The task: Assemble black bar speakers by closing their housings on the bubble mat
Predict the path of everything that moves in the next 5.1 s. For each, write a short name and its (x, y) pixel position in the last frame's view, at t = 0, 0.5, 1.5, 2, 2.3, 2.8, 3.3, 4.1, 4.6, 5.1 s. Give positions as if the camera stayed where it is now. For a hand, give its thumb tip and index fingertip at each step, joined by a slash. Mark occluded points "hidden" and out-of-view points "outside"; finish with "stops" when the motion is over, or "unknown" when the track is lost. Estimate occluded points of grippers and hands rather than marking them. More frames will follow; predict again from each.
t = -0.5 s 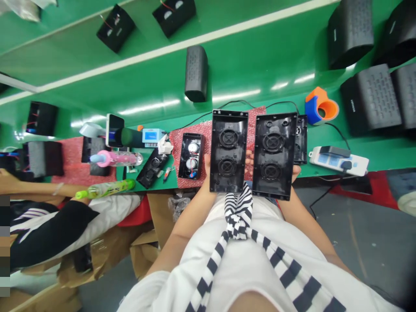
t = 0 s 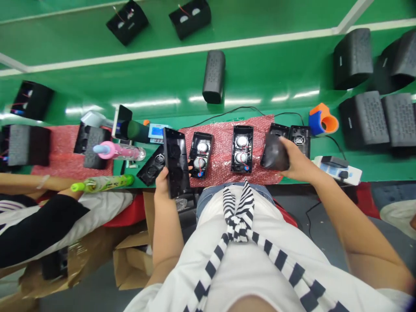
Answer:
black speaker grille cover: (176, 162) (197, 152) (201, 147) (200, 147) (200, 147) (200, 147) (201, 146) (201, 146) (203, 154) (223, 154)
black speaker grille cover: (275, 153) (241, 148) (243, 144) (241, 144) (241, 144) (243, 144) (242, 142) (244, 143) (243, 147) (255, 170)
black speaker body with two drivers: (201, 155) (201, 155) hidden hidden hidden hidden hidden hidden hidden (214, 152)
black speaker body with two drivers: (242, 149) hidden hidden hidden hidden hidden hidden hidden hidden (242, 167)
left hand: (166, 166)/(184, 157) (204, 161)/(188, 146) (209, 161)/(194, 146) (209, 161)/(194, 146) (209, 161)/(194, 146) (209, 161)/(194, 146) (209, 161)/(195, 146) (209, 160)/(194, 146) (203, 164)/(195, 154) (221, 173)/(205, 159)
right hand: (277, 169)/(275, 142) (247, 149)/(235, 152) (232, 155)/(252, 142) (231, 155)/(249, 143) (231, 155)/(249, 143) (232, 155)/(251, 143) (231, 155)/(250, 142) (235, 152)/(251, 142) (243, 155)/(247, 150) (250, 173)/(248, 172)

